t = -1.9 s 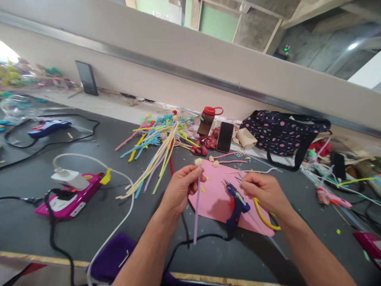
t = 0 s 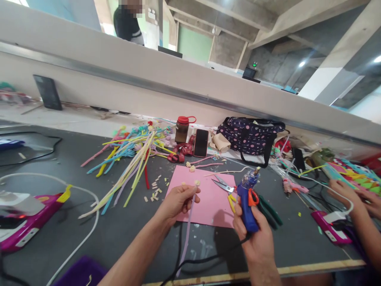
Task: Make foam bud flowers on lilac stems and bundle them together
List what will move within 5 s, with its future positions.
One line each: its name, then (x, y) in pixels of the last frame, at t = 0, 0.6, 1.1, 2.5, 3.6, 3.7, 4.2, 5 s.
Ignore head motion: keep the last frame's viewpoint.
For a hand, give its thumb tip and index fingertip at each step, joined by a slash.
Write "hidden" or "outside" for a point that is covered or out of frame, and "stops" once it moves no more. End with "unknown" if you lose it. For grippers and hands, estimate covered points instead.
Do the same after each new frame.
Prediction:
lilac stem with a cream foam bud: (188, 226) (194, 227) (190, 228) (171, 249) stops
blue hot glue gun with an orange trigger: (246, 199) (236, 200) (231, 194) (207, 186) (209, 191) (210, 191) (207, 189) (202, 188)
left hand: (198, 188)/(200, 193) (204, 195)/(200, 202) (200, 199)/(199, 204) (208, 204)/(208, 186) (199, 204)/(204, 187) (200, 204)/(204, 187) (202, 203)/(201, 183) (197, 203)/(198, 184)
right hand: (250, 207)/(239, 203) (238, 210)/(236, 204) (230, 202)/(231, 197) (204, 212)/(209, 193) (218, 173)/(215, 179) (217, 173)/(216, 179) (217, 171)/(212, 169) (211, 170)/(207, 176)

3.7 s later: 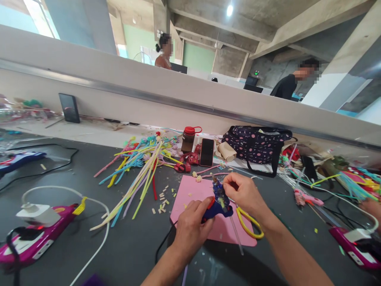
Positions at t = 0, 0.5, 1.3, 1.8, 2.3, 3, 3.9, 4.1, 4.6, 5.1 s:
blue hot glue gun with an orange trigger: (218, 203) (216, 200) (211, 199) (212, 199) (210, 199) (206, 200) (208, 200) (208, 201) (210, 198) (207, 194)
left hand: (209, 217)/(213, 199) (211, 216)/(210, 195) (206, 216)/(207, 196) (206, 216)/(205, 194) (206, 215)/(206, 195) (203, 214)/(204, 198) (204, 215)/(205, 199) (205, 215)/(206, 200) (205, 213)/(203, 195) (205, 210)/(201, 194)
right hand: (226, 185)/(225, 191) (227, 183)/(221, 181) (220, 182)/(216, 188) (230, 178)/(224, 176) (220, 186)/(218, 190) (217, 191)/(214, 196) (217, 195)/(214, 197) (219, 193)/(217, 197) (230, 185)/(227, 188) (234, 175)/(235, 180)

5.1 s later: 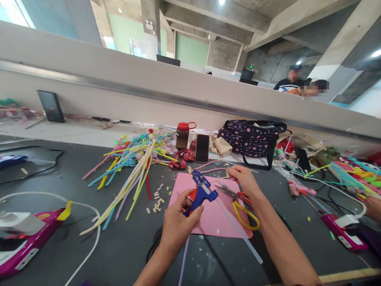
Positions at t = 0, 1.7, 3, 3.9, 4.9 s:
blue hot glue gun with an orange trigger: (201, 191) (200, 190) (188, 188) (193, 190) (192, 190)
left hand: (200, 208)/(195, 192) (200, 205)/(195, 190) (184, 194)/(186, 188) (194, 199)/(191, 192) (192, 198)/(189, 192)
right hand: (229, 170)/(230, 176) (233, 161)/(233, 158) (230, 163)/(230, 160) (205, 182)/(205, 181) (209, 183)/(209, 182)

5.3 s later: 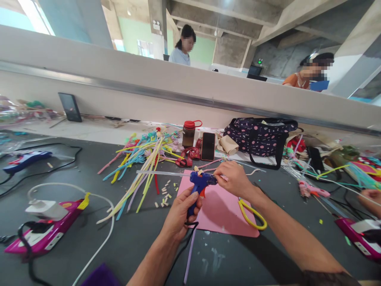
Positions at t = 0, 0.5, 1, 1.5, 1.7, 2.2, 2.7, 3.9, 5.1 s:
blue hot glue gun with an orange trigger: (198, 185) (198, 186) (198, 185) (198, 185) (195, 185) (195, 184) (193, 184) (193, 183) (228, 208)
left hand: (199, 194)/(197, 189) (199, 194)/(197, 190) (199, 194)/(197, 188) (199, 193)/(199, 195) (196, 190)/(201, 200) (196, 190)/(199, 199) (193, 187)/(201, 200) (192, 187)/(201, 197) (221, 220)/(224, 203)
right hand: (218, 175)/(216, 178) (226, 167)/(226, 176) (216, 176)/(213, 177) (227, 167)/(224, 170) (229, 175)/(224, 174) (228, 173)/(225, 175) (226, 173)/(223, 179) (210, 179)/(208, 182) (238, 164)/(238, 162)

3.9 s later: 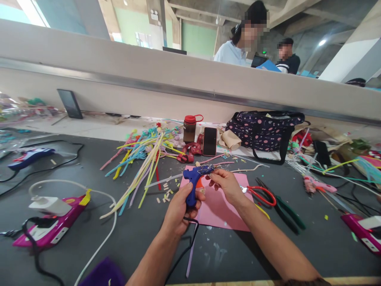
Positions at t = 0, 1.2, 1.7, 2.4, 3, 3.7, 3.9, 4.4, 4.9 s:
lilac stem with a cream foam bud: (194, 237) (194, 237) (194, 237) (194, 237) (194, 237) (194, 237) (195, 232) (186, 237) (184, 203)
blue hot glue gun with an orange trigger: (193, 180) (229, 204) (232, 207) (229, 210) (229, 213) (227, 218) stops
left hand: (192, 183)/(202, 193) (223, 216)/(225, 199) (226, 221)/(229, 205) (225, 224)/(227, 212) (228, 237)/(229, 220) (192, 191)/(194, 188) (197, 196)/(195, 199) (198, 199)/(199, 201) (191, 186)/(191, 183)
right hand: (211, 176)/(209, 178) (241, 159)/(240, 157) (239, 160)/(239, 158) (241, 158)/(242, 157) (239, 160)/(240, 157) (244, 159)/(244, 159) (246, 158)/(246, 162) (240, 167)/(239, 170) (236, 167)/(235, 167)

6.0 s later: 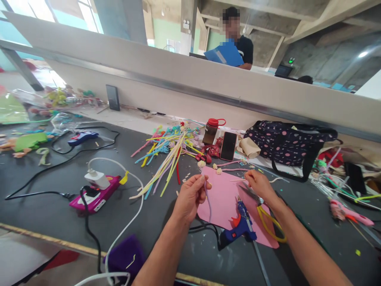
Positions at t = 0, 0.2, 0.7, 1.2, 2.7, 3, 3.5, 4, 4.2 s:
lilac stem with a cream foam bud: (208, 199) (194, 205) (206, 207) (208, 209) (203, 205) (203, 206) (205, 205) (211, 208) (206, 202)
blue hot glue gun with an orange trigger: (242, 222) (242, 222) (242, 222) (242, 222) (265, 208) (266, 200) (271, 193) (241, 171) (238, 170)
left hand: (205, 177)/(206, 179) (193, 173)/(196, 170) (206, 180)/(207, 180) (209, 181)/(210, 181) (204, 179)/(205, 179) (203, 179)/(205, 178) (206, 183)/(208, 182) (210, 176)/(212, 176) (205, 173)/(206, 172)
right hand: (248, 176)/(246, 180) (248, 174)/(247, 179) (247, 180)/(246, 183) (259, 179)/(258, 181) (270, 226)/(266, 212) (277, 224)/(266, 212) (264, 210)/(264, 197) (246, 183)/(244, 178) (247, 181)/(243, 174)

